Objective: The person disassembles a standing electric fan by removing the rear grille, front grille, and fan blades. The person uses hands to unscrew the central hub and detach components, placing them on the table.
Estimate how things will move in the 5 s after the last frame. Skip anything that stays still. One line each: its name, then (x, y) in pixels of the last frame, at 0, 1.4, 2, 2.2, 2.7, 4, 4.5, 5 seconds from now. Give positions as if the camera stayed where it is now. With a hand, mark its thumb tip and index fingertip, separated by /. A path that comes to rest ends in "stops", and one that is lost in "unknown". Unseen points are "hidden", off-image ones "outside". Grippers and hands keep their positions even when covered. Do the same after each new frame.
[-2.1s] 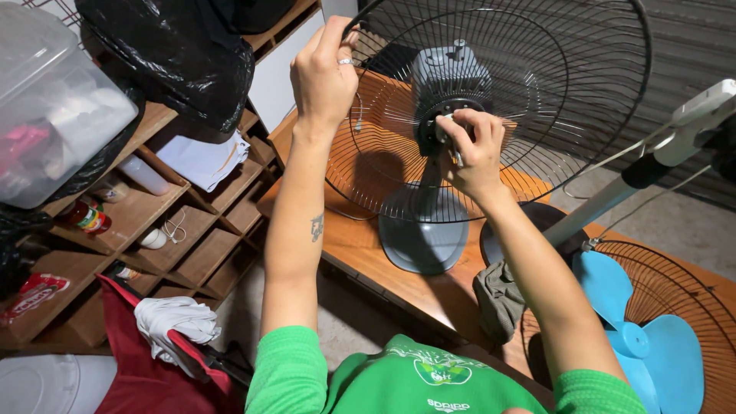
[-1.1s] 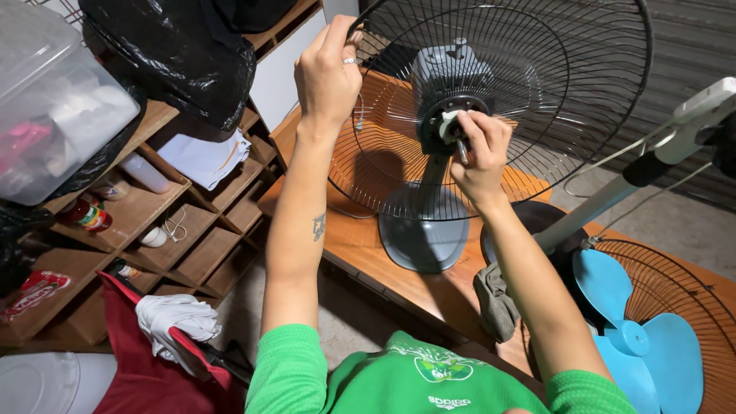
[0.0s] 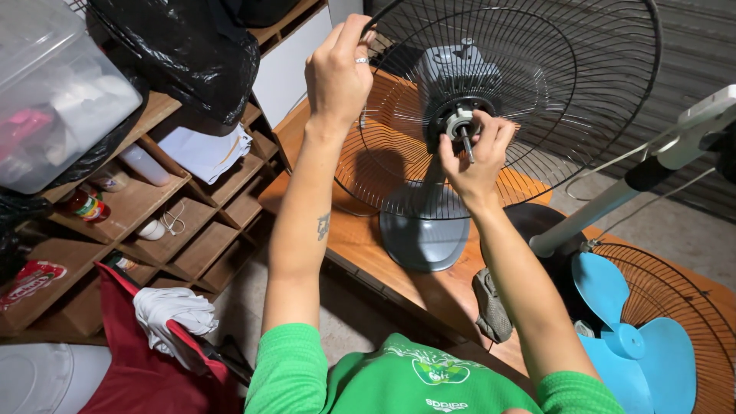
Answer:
right hand: (446, 137)/(477, 111) (458, 138)/(479, 111) (443, 127)/(484, 110) (454, 135)/(472, 109) (457, 139)/(481, 109) (457, 138)/(490, 113) (444, 134)/(473, 110) (441, 136)/(492, 115)

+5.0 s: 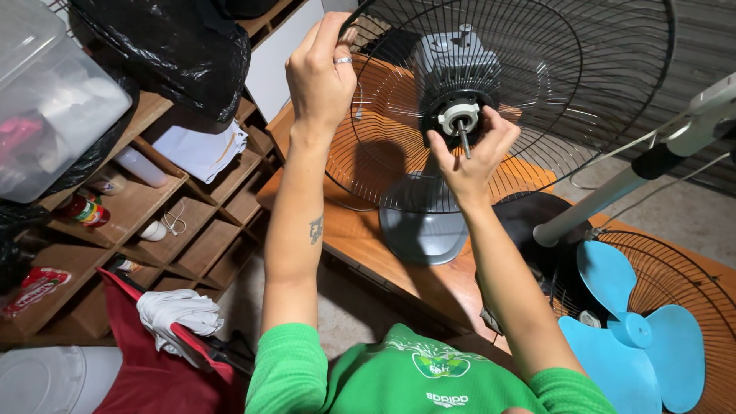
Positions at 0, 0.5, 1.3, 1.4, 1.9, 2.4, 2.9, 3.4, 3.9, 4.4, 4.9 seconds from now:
right hand: (435, 133)/(486, 111) (441, 130)/(473, 105) (433, 127)/(486, 106) (436, 123)/(482, 105) (441, 144)/(480, 106) (447, 138)/(477, 110) (440, 140)/(486, 114) (440, 133)/(474, 109) (447, 143)/(480, 116) (441, 121)/(479, 108) (433, 130)/(448, 131)

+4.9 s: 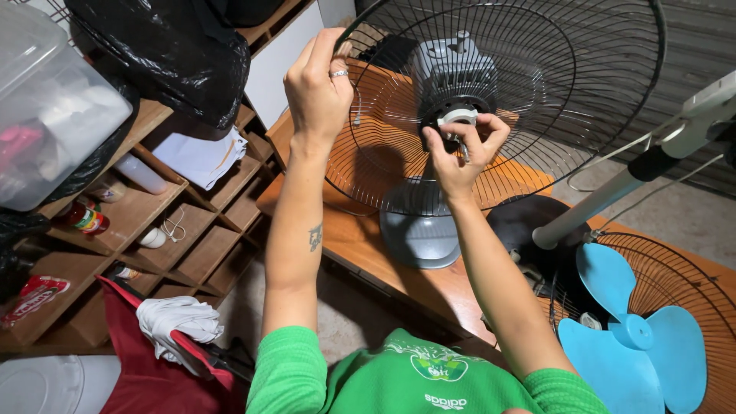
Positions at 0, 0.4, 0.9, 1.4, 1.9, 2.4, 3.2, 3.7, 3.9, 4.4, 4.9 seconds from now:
left hand: (332, 55)/(345, 36) (335, 56)/(348, 38) (335, 57)/(347, 39) (333, 59)/(346, 40) (333, 61)/(347, 40) (333, 64)/(347, 45) (334, 64)/(347, 46) (335, 63)/(346, 46) (332, 67)/(346, 48) (329, 73)/(342, 52) (328, 73)/(338, 52)
right hand: (432, 130)/(447, 131) (436, 130)/(472, 114) (440, 142)/(484, 113) (464, 144)/(471, 113) (441, 137)/(476, 112) (455, 146)/(474, 116) (440, 140)/(488, 111) (445, 146)/(485, 116) (443, 141)/(480, 115) (461, 148)/(468, 116) (434, 134)/(475, 112)

